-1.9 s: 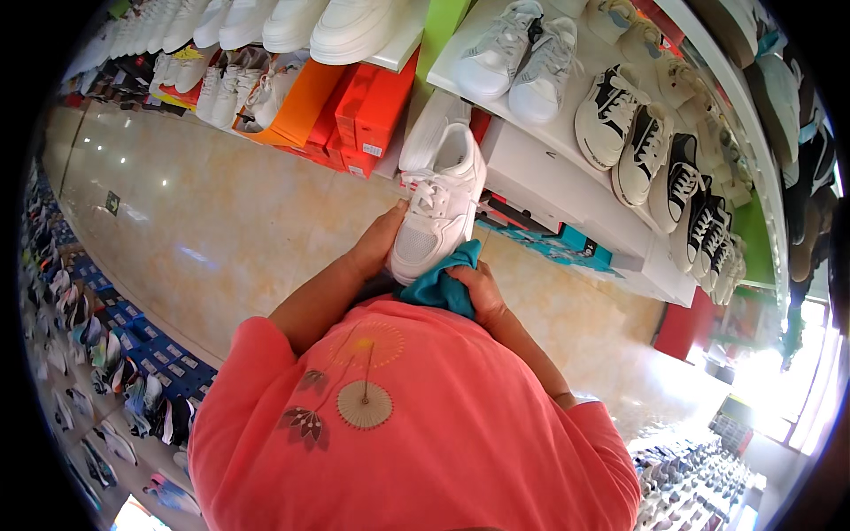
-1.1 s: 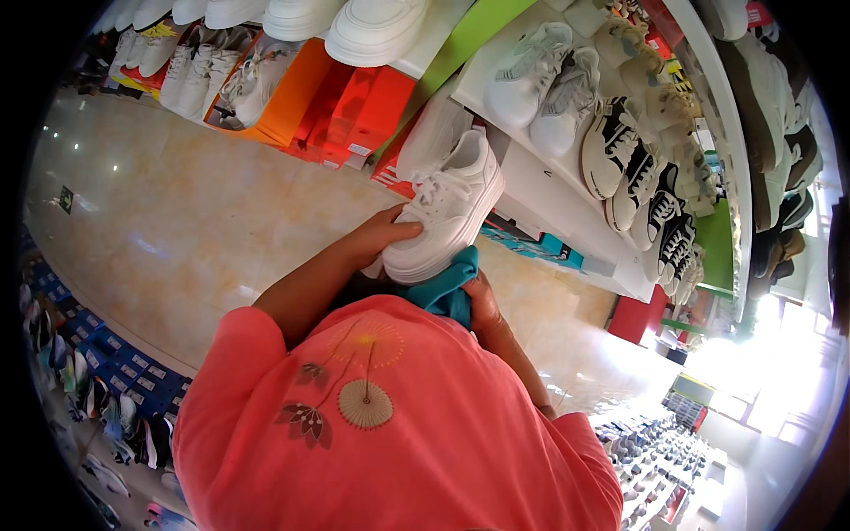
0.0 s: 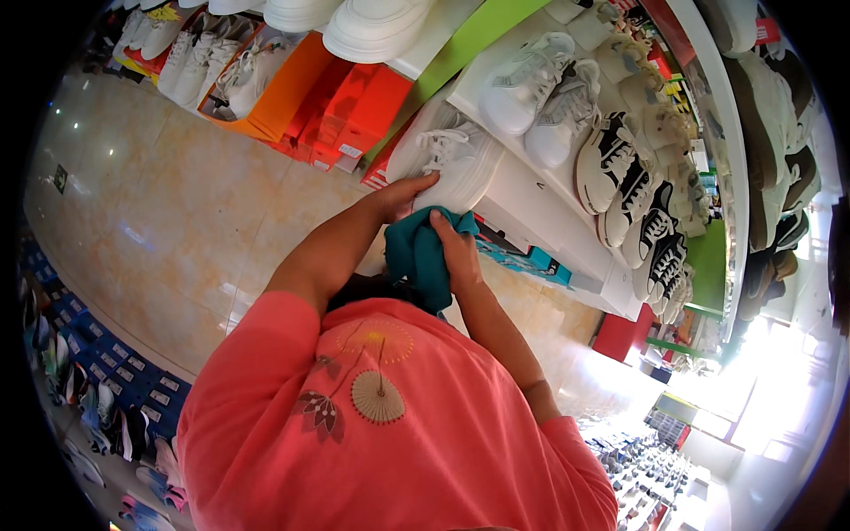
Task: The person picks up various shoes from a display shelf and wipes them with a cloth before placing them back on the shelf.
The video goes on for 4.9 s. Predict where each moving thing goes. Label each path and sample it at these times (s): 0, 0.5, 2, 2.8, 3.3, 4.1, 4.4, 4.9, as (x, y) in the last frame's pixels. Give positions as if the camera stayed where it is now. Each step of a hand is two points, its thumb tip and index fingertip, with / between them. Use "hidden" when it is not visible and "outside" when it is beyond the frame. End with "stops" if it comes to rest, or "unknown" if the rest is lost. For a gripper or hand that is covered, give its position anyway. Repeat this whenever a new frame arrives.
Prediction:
teal cloth: (422, 252) (415, 263) (444, 238) (524, 212) (501, 239) (490, 212) (481, 209) (508, 213)
white and grey sneaker with tag: (526, 84) (526, 84) (526, 84) (526, 84) (524, 73) (490, 156) (487, 153) (492, 161)
left hand: (438, 173)/(455, 188) (435, 193)/(426, 187) (449, 252)/(450, 236) (485, 222)/(473, 185) (489, 83)/(472, 96) (433, 205)/(433, 181) (397, 170)/(451, 186) (426, 142)/(488, 156)
right hand: (436, 214)/(435, 211) (438, 219)/(433, 221) (464, 215)/(460, 212) (524, 213)/(520, 204) (503, 243)/(493, 230) (496, 211)/(481, 191) (481, 209)/(467, 191) (519, 217)/(502, 199)

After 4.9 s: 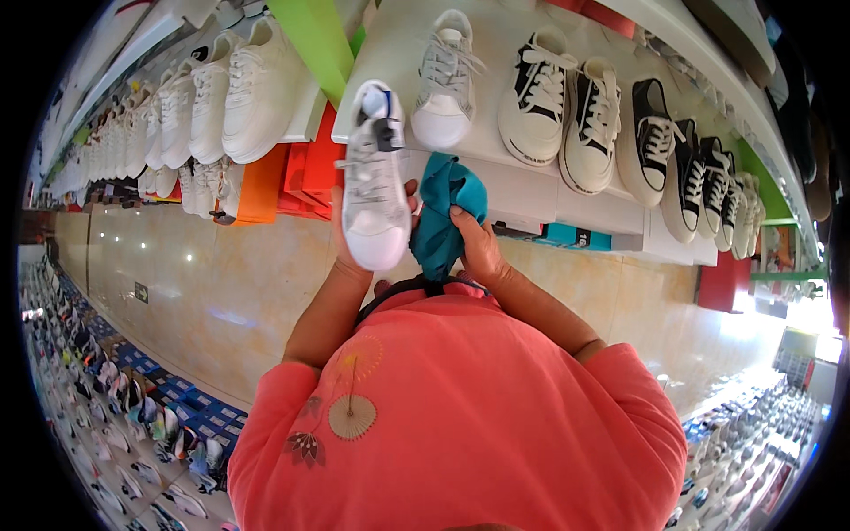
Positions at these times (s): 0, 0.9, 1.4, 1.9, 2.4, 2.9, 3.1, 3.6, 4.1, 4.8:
teal cloth: (445, 210) (383, 251) (366, 254) (381, 187) (341, 249) (352, 270) (354, 271) (398, 245) (386, 249) (410, 270)
white and grey sneaker with tag: (375, 177) (345, 233) (326, 216) (351, 233) (322, 196) (311, 210) (313, 213) (330, 246) (364, 311) (331, 230)
left hand: (329, 188)/(393, 168) (317, 246)/(356, 227) (294, 230)/(340, 198) (342, 246)/(343, 206) (342, 238)/(344, 212) (288, 238)/(320, 205) (290, 244)/(324, 207) (322, 297)/(321, 243) (342, 344)/(350, 285) (301, 265)/(332, 227)
right hand: (454, 209)/(437, 198) (421, 245)/(392, 231) (398, 271)/(377, 252) (419, 210)/(401, 169) (379, 280)/(366, 268) (389, 283)/(368, 264) (390, 284)/(370, 258) (412, 271)/(408, 244) (427, 244)/(397, 231) (421, 278)/(408, 265)

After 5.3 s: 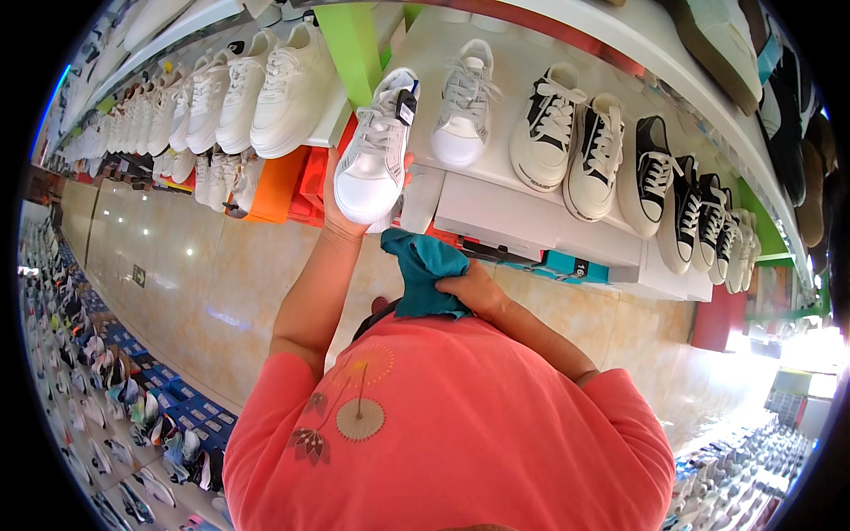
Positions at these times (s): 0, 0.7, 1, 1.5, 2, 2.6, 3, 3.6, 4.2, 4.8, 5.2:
teal cloth: (425, 272) (425, 265) (419, 260) (431, 257) (449, 265) (471, 279) (481, 272) (489, 263) (487, 261) (503, 244) (449, 217)
white and grey sneaker with tag: (377, 149) (401, 157) (403, 138) (391, 111) (389, 98) stops
white and grey sneaker: (464, 104) (464, 104) (464, 104) (464, 104) (464, 104) (464, 104) (464, 104) (462, 142) (464, 169) (421, 201) (397, 235)
left hand: (332, 146)/(380, 127) (395, 209)/(398, 174) (383, 183)/(384, 151) (374, 161)/(387, 163) (373, 144)/(376, 141) (371, 140)/(375, 140) (404, 162)/(413, 172) (435, 196)/(441, 194) (433, 174)/(472, 169) (382, 206)/(447, 197) (367, 234)/(415, 244)
right hand: (438, 284)/(429, 269) (430, 271)/(421, 251) (431, 273)/(422, 251) (440, 275)/(436, 241) (462, 281)/(448, 260) (482, 293)/(469, 275) (491, 282)/(477, 266) (496, 272)/(486, 255) (488, 259)/(481, 244) (506, 252)/(512, 224) (452, 242)/(461, 179)

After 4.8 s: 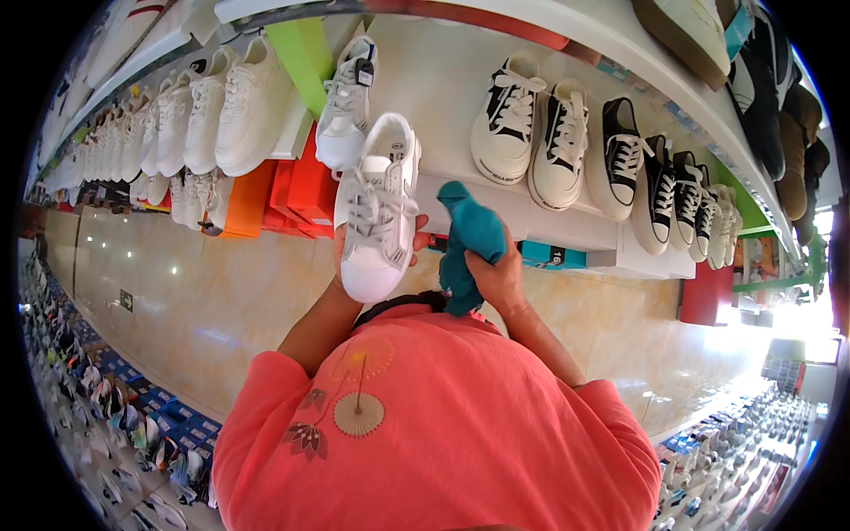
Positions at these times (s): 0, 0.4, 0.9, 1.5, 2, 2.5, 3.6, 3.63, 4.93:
teal cloth: (470, 242) (408, 222) (423, 183) (388, 323) (398, 220) (421, 249) (404, 242) (406, 247) (450, 264)
white and grey sneaker: (381, 208) (361, 244) (366, 252) (388, 218) (415, 184) (380, 290) (392, 166) (393, 168) (417, 184)
left hand: (345, 216)/(409, 200) (335, 245)/(382, 250) (330, 252)/(395, 248) (359, 236)/(382, 207) (403, 273)/(393, 229) (362, 312)/(362, 260) (366, 217)/(368, 179) (365, 216)/(369, 177) (374, 178)/(435, 173)
right hand: (474, 250)/(478, 221) (414, 246)/(416, 184) (412, 198)/(427, 158) (401, 346)/(386, 301) (411, 261)/(394, 240) (432, 246)/(426, 212) (408, 293)/(394, 274) (411, 300)/(395, 284) (454, 280)/(461, 253)

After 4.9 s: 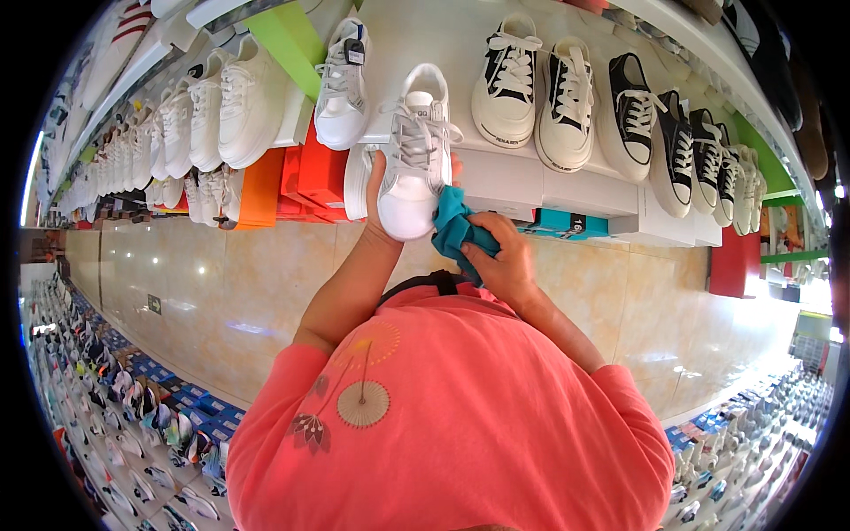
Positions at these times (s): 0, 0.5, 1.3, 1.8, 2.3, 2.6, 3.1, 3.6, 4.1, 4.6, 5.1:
teal cloth: (460, 232) (433, 247) (472, 246) (494, 245) (491, 242) (471, 251) (494, 245) (530, 246) (529, 254) (496, 233) (531, 137)
white and grey sneaker: (416, 153) (408, 149) (405, 90) stops
black and cream sneaker: (506, 81) (506, 81) (506, 81) (506, 81) (506, 81) (506, 81) (506, 81) (506, 81) (497, 70) (487, 138) (473, 222)
left hand: (374, 152)/(437, 142) (356, 175)/(404, 157) (382, 137)/(388, 129) (390, 134)/(389, 127) (388, 128)/(390, 125) (387, 132)/(392, 130) (503, 143)/(488, 138) (488, 119)/(489, 131) (474, 93)/(473, 95) (443, 224)/(464, 207) (455, 303)/(417, 245)
right hand: (465, 249)/(470, 221) (440, 248)/(435, 224) (478, 242)/(472, 224) (500, 239)/(492, 221) (499, 234)/(492, 218) (482, 251)/(471, 234) (504, 243)/(489, 228) (543, 240)/(524, 230) (542, 248)/(525, 232) (532, 232)/(533, 208) (535, 135)/(532, 113)

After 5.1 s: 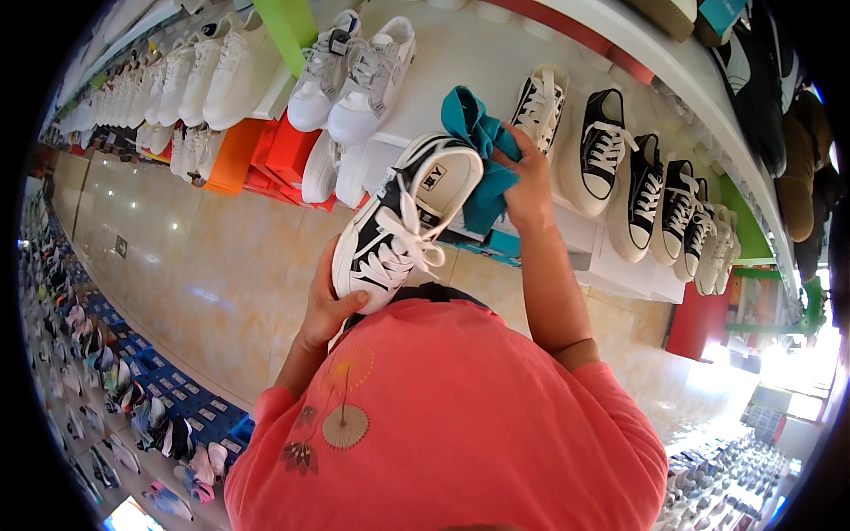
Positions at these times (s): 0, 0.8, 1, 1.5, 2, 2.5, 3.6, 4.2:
teal cloth: (482, 149) (402, 222) (384, 236) (388, 240) (429, 180) (422, 271) (448, 275) (477, 291)
black and cream sneaker: (405, 222) (438, 195) (423, 180) (424, 149) (425, 146) (431, 95) stops
black and cream sneaker: (538, 109) (538, 109) (538, 109) (538, 109) (538, 109) (538, 109) (538, 109) (531, 132)
left hand: (368, 295)/(350, 234) (379, 275)/(359, 233) (383, 254)/(369, 215) (376, 211)/(401, 195) (389, 201)/(397, 179) (396, 127)/(409, 120) (397, 152)/(407, 157) (492, 159)/(496, 162)
right hand: (485, 148)/(489, 126) (369, 293)/(360, 284) (375, 297)/(354, 294) (412, 259)/(387, 245) (452, 208)/(453, 177) (447, 281)/(439, 252) (469, 286)/(463, 260) (495, 311)/(491, 271)

